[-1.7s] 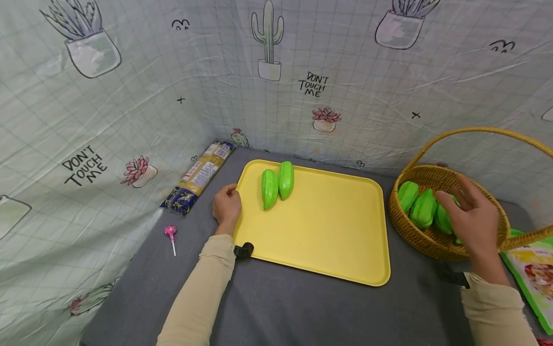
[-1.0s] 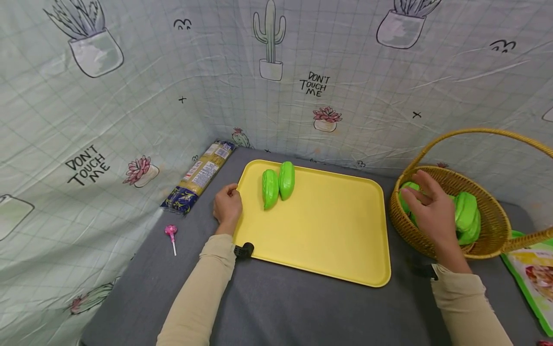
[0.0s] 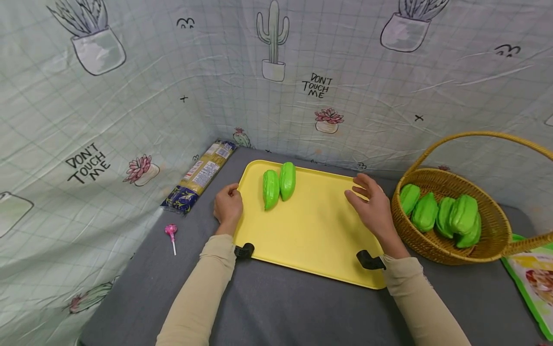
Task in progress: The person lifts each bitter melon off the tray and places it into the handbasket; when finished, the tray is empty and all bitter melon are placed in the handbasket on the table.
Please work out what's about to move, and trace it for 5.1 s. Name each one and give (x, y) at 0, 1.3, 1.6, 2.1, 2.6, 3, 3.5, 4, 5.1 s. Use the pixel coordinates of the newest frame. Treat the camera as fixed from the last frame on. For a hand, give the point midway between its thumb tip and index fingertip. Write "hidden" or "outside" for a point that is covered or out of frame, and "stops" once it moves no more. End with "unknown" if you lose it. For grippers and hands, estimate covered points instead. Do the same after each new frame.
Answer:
green bitter melon: (288, 181) (288, 181) (288, 181) (288, 181) (287, 180) (286, 181) (287, 181) (288, 180) (303, 172)
right hand: (351, 181) (313, 181) (302, 179) (290, 176) (285, 177) (284, 178) (284, 179) (286, 178) (302, 173)

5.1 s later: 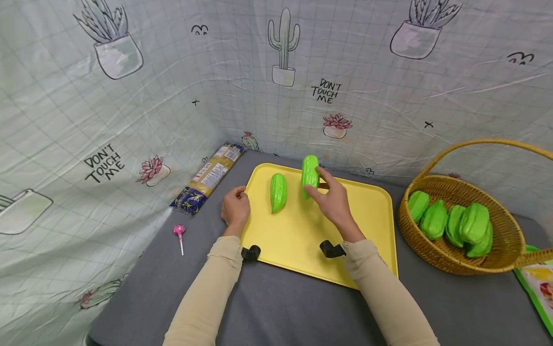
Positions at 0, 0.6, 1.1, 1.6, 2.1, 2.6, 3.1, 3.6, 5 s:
green bitter melon: (310, 176) (322, 175) (334, 175) (350, 178) (368, 181) (391, 187) (416, 194) (439, 206) (456, 214)
right hand: (309, 177) (322, 176) (335, 177) (351, 180) (371, 184) (394, 190) (422, 196) (445, 206) (461, 214)

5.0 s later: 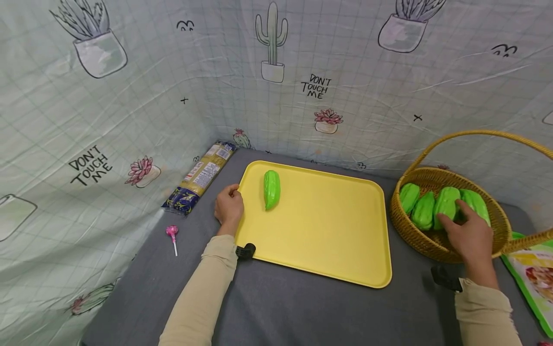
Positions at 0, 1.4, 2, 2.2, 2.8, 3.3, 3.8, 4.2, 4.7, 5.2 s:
right hand: (451, 206) (439, 193) (406, 190) (400, 190) (379, 184) (361, 184) (350, 184) (337, 185) (326, 186) (314, 190)

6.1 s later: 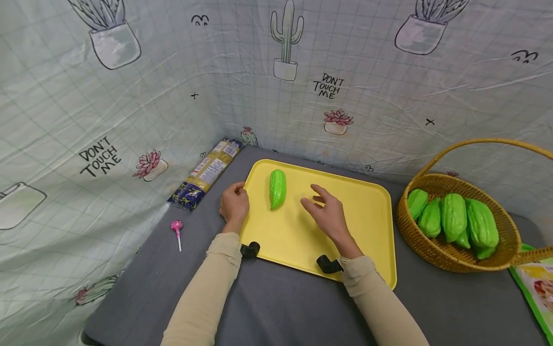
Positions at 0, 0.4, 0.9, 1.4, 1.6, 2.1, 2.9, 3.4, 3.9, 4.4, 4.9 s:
right hand: (305, 193) (293, 193) (286, 190) (279, 186) (277, 186) (273, 186) (275, 186) (275, 185) (276, 184) (279, 182) (281, 182)

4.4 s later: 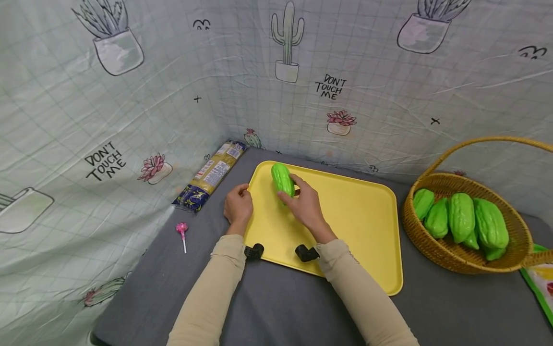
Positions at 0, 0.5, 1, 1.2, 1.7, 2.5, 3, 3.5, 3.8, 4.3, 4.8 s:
green bitter melon: (283, 182) (285, 181) (290, 181) (293, 181) (297, 182) (310, 182) (319, 179) (338, 179) (347, 180) (372, 181) (395, 187)
right hand: (282, 183) (284, 184) (289, 184) (292, 184) (297, 185) (309, 186) (320, 185) (338, 185) (348, 186) (372, 187) (398, 191)

